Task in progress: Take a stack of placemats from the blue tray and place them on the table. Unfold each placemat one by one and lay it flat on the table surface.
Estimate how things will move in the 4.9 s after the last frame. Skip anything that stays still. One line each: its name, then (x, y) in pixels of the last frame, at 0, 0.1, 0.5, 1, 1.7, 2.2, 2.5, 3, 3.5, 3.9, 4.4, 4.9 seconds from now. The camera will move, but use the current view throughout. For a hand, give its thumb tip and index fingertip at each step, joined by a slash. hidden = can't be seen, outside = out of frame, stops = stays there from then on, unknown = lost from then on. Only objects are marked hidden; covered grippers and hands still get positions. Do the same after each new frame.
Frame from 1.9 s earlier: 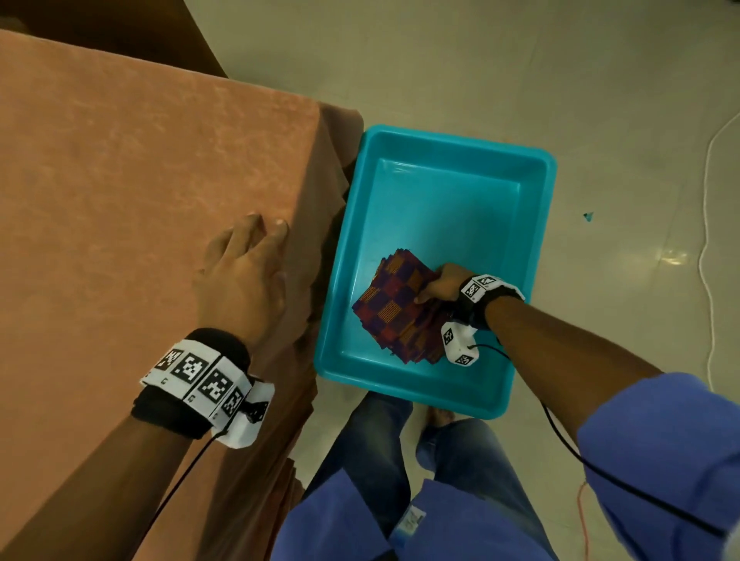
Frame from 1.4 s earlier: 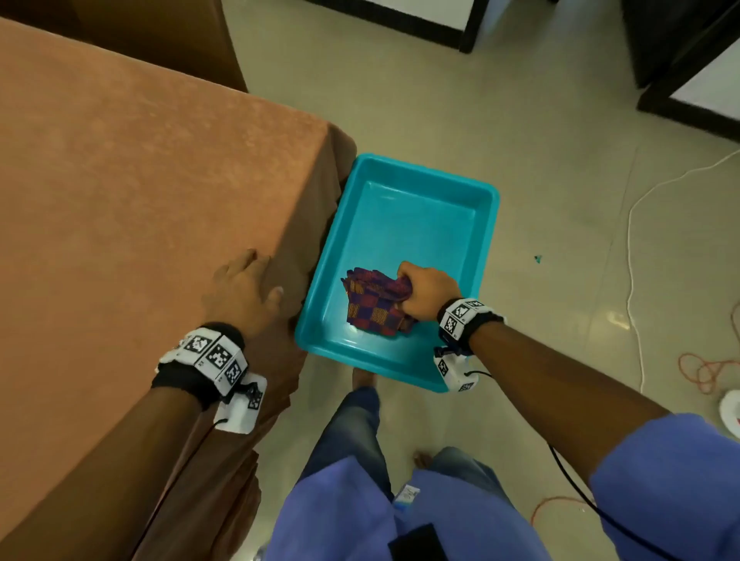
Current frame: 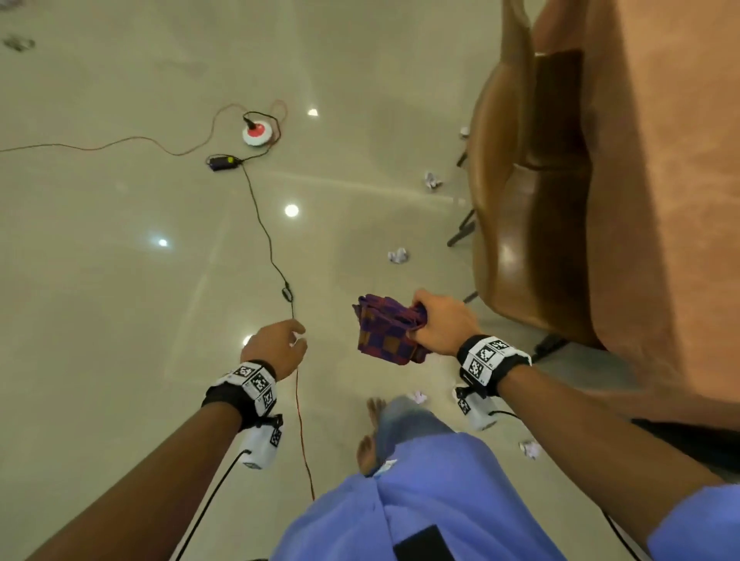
stack of folded checkered placemats: (388, 329) (362, 288) (330, 133) outside outside outside outside outside stops
left hand: (303, 338)/(303, 332) (289, 301)/(290, 298) (285, 157)/(289, 159) outside outside (736, 17)/outside (722, 32)/outside (715, 36)/outside (713, 40)/outside outside outside outside
right hand: (408, 330)/(416, 315) (380, 287)/(387, 273) (342, 124)/(350, 117) outside outside outside outside outside outside outside outside outside

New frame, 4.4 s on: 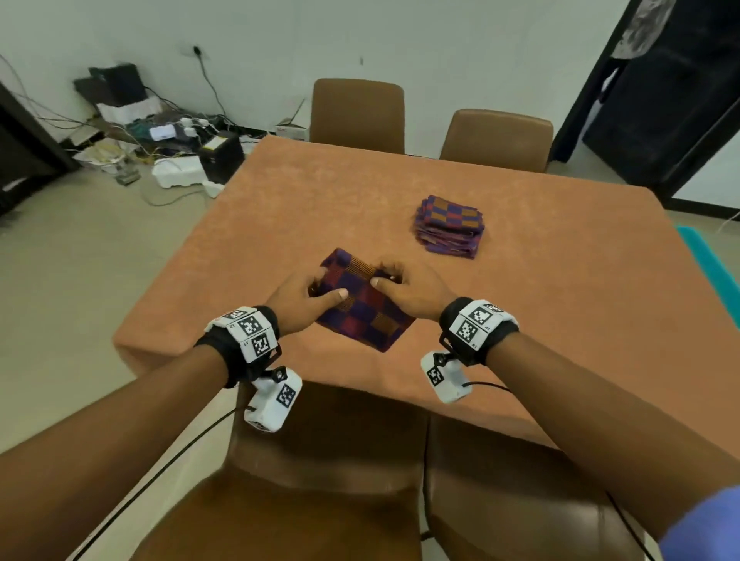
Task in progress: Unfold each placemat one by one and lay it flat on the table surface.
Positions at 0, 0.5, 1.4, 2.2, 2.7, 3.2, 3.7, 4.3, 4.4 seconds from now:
purple checkered placemat: (362, 301) (222, 417) outside (197, 169) (236, 258) (233, 266) (229, 265) (238, 254) (257, 253)
left hand: (348, 293)/(349, 285) (225, 375)/(232, 381) outside (148, 146)/(164, 146) (193, 225)/(212, 228) (213, 222)/(232, 215) (223, 225)/(239, 219) (231, 255)/(250, 238) (235, 262)/(255, 243)
right hand: (373, 279)/(369, 282) (214, 426)/(221, 380) outside (243, 162)/(251, 164) (163, 289)/(166, 292) (265, 280)/(279, 282) (245, 292)/(269, 283) (271, 264)/(271, 265) (307, 269)/(304, 272)

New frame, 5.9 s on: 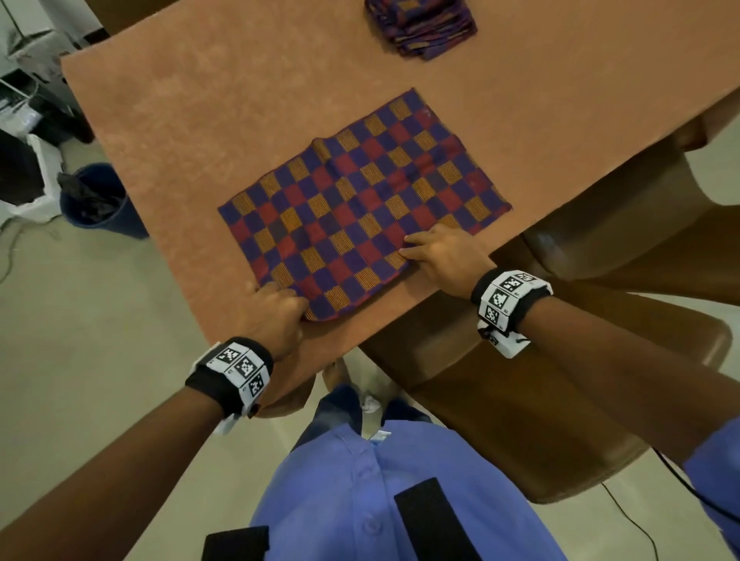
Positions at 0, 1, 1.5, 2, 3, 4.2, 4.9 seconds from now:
purple checkered placemat: (358, 206) (343, 214) (343, 186) stops
purple checkered placemat: hidden hidden hidden outside (338, 30) outside outside
left hand: (287, 324)/(293, 327) (312, 252)/(301, 192) (326, 212)/(327, 152) (326, 214)/(329, 152) (325, 167)/(299, 122) outside outside
right hand: (418, 260)/(404, 250) (396, 171)/(397, 138) (408, 34)/(407, 9) (410, 10)/(410, 18) outside outside outside

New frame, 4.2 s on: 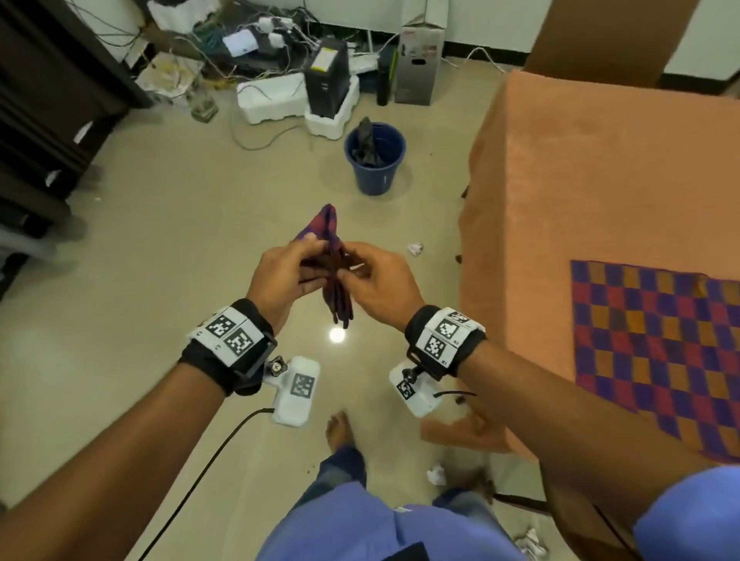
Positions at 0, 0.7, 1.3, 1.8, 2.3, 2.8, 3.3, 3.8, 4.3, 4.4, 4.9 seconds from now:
purple checkered placemat: (331, 264) (299, 218) (369, 120) (382, 85) (484, 48) (632, 47) (562, 136) (553, 153) (568, 145) (589, 144) (681, 144)
left hand: (315, 238)/(335, 244) (288, 180)/(300, 186) (363, 80)/(372, 98) (391, 45)/(389, 68) outside (594, 1)/(599, 11) (536, 95)/(535, 103) (581, 129)/(606, 125) (619, 117)/(625, 120) (648, 105)/(654, 109) (635, 123)/(653, 107)
right hand: (339, 273)/(333, 252) (289, 194)/(285, 187) (371, 98)/(373, 91) (385, 79)/(395, 65) outside (679, 67)/(664, 56) (586, 161)/(601, 159) (602, 169)/(624, 173) (625, 162)/(631, 165) (649, 154)/(656, 155) outside

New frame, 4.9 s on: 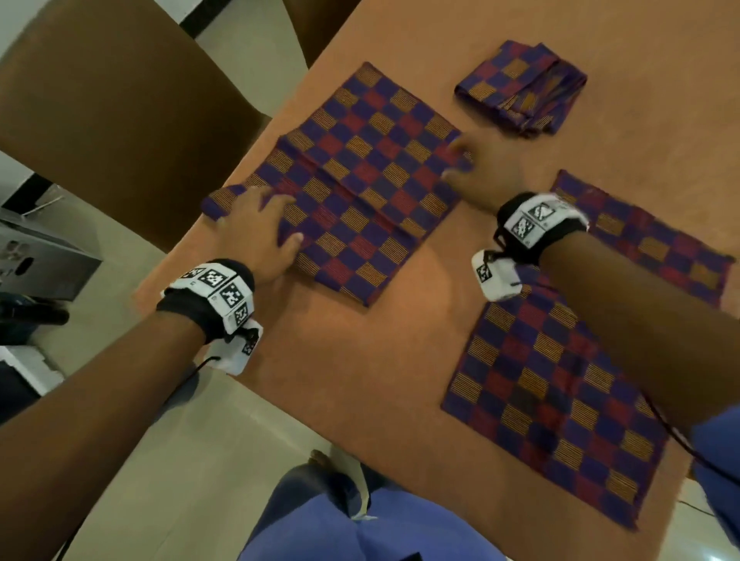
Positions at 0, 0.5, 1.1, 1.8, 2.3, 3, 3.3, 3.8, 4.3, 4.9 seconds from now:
purple checkered placemat: (584, 353) (584, 353) (584, 353) (584, 353) (584, 353) (616, 365) (613, 367) (593, 383) (592, 347) (592, 347)
purple checkered placemat: (347, 185) (351, 181) (339, 208) (339, 220) (331, 215) (466, 173) stops
left hand: (301, 236)/(288, 198) (225, 220)/(221, 189) (215, 243)/(226, 209) (251, 269)/(251, 225) (355, 315)/(361, 294) (471, 407)/(462, 372) (474, 423)/(465, 385) (590, 446)/(573, 413) outside outside
right hand: (443, 173)/(451, 154) (359, 298)/(366, 283) (353, 313)/(361, 284) (370, 292)/(396, 257) (400, 306)/(408, 288) (626, 530)/(622, 494) (633, 531)/(627, 524) (723, 544)/(691, 521) outside outside

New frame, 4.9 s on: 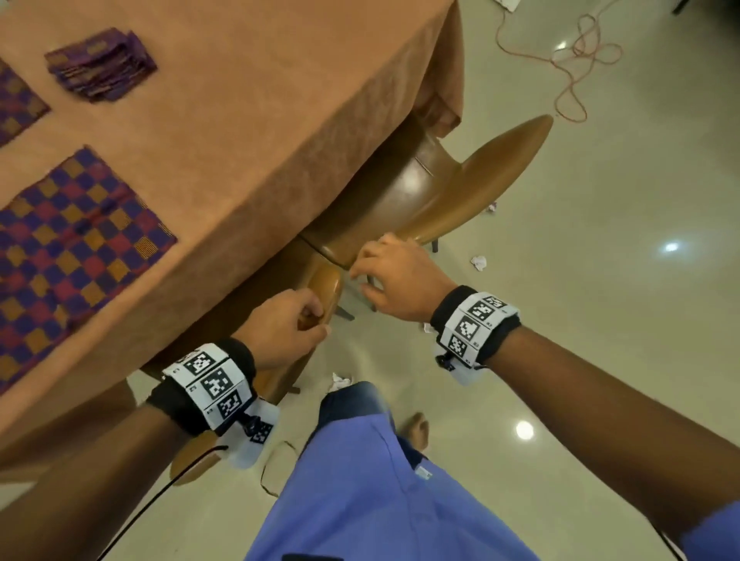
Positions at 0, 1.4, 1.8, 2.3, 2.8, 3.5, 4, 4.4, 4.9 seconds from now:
purple checkered placemat: hidden hidden (80, 43) (61, 5) outside (216, 29) (247, 74) (253, 102) (239, 49)
left hand: (330, 328)/(322, 317) (190, 128)/(157, 119) (192, 140)/(165, 135) (191, 139)/(166, 137) (150, 64)/(63, 28) (150, 12)/(153, 17) (238, 89)/(231, 100) (197, 114)/(173, 110) (177, 20)/(180, 11)
right hand: (362, 284)/(355, 280) (186, 62)/(175, 64) (116, 48)/(112, 42) outside outside outside (303, 50)/(282, 69) (234, 49)/(217, 46) (213, 26)/(198, 30)

